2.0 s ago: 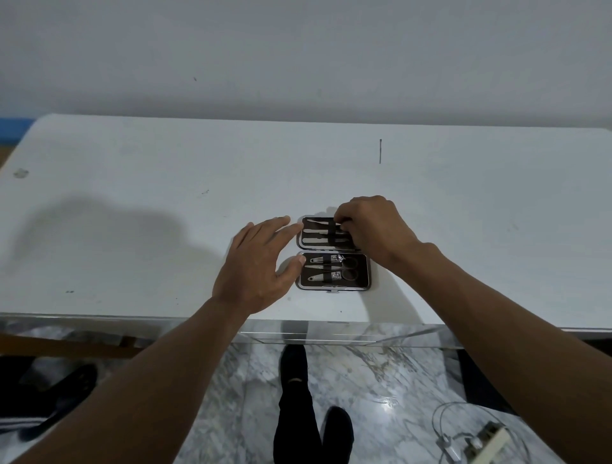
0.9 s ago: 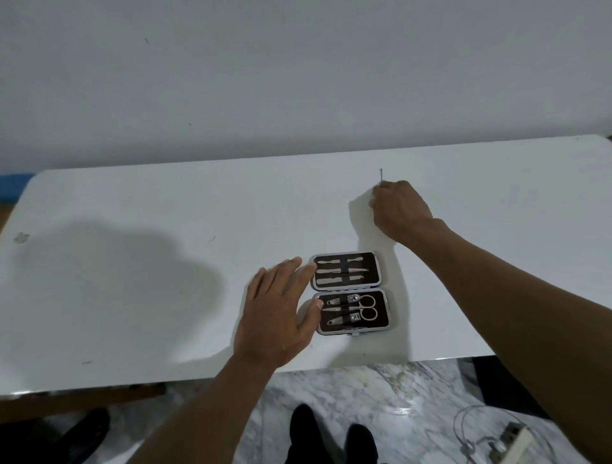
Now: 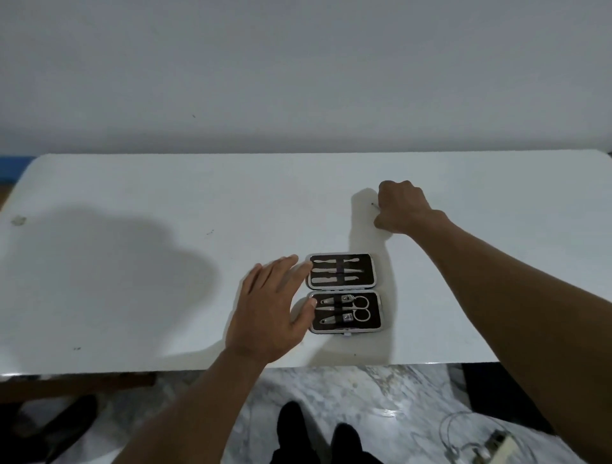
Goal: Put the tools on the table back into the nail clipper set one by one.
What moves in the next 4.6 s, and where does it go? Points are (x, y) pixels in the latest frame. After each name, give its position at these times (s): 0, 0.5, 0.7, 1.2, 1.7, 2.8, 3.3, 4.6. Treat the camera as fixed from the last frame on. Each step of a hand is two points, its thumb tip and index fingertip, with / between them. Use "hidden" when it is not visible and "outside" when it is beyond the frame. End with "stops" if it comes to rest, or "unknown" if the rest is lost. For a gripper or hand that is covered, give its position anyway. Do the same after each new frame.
thin metal manicure tool: (376, 206) (400, 203) (397, 218) (388, 258) (369, 264) (339, 266) (336, 266) hidden
left hand: (308, 298)/(305, 264) (308, 298)/(307, 263) (309, 299)/(306, 263) (309, 298)/(305, 264) (309, 298)/(307, 263) (308, 298)/(307, 263) (308, 298)/(307, 263) (306, 303)/(305, 305)
right hand: (384, 216)/(387, 205) (407, 209)/(391, 212) (404, 229)/(392, 232) (405, 250)/(390, 252) (379, 256)/(372, 256) (363, 260)/(351, 263) (358, 258)/(345, 260) (385, 300)/(373, 289)

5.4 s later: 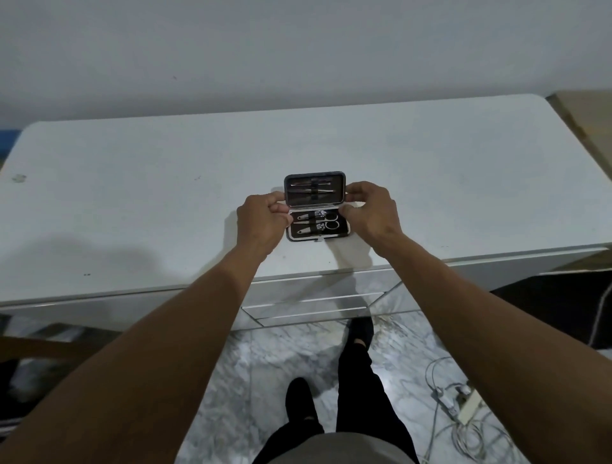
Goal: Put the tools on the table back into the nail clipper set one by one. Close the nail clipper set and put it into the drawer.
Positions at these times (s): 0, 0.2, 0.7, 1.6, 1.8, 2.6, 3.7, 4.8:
brown checkered nail clipper case: (317, 207) (318, 210) (317, 221) stops
white cabinet drawer: (318, 286) (318, 286) (318, 286) (318, 286) (318, 286) (317, 286) (331, 360) (323, 363)
left hand: (287, 220)/(290, 200) (295, 206)/(291, 220) (290, 222)/(284, 211) (292, 232)/(290, 224) (290, 249)/(295, 229) (294, 311)/(272, 281) (313, 462)/(279, 412) (272, 254)/(259, 224)
right hand: (341, 206)/(342, 192) (341, 178)/(343, 200) (341, 214)/(345, 208) (340, 231)/(342, 219) (342, 246)/(343, 231) (333, 304)/(347, 268) (366, 446)/(376, 396) (317, 257)/(322, 235)

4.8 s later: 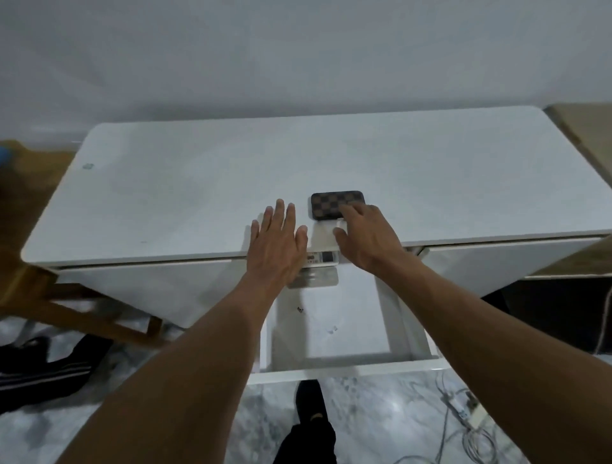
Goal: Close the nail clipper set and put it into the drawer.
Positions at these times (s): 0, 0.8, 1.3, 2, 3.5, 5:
brown checkered nail clipper case: (338, 205) (333, 214) (347, 265) (337, 308) (337, 306) (344, 290)
white cabinet drawer: (344, 325) (344, 325) (344, 325) (344, 325) (344, 325) (345, 301)
left hand: (301, 226)/(290, 203) (299, 224)/(288, 199) (300, 223)/(287, 201) (301, 226)/(286, 204) (302, 227)/(287, 206) (325, 353)/(314, 305)
right hand: (339, 229)/(343, 213) (329, 229)/(338, 209) (346, 284)/(347, 252) (340, 322)/(337, 295) (341, 313)/(342, 294) (381, 357)/(377, 304)

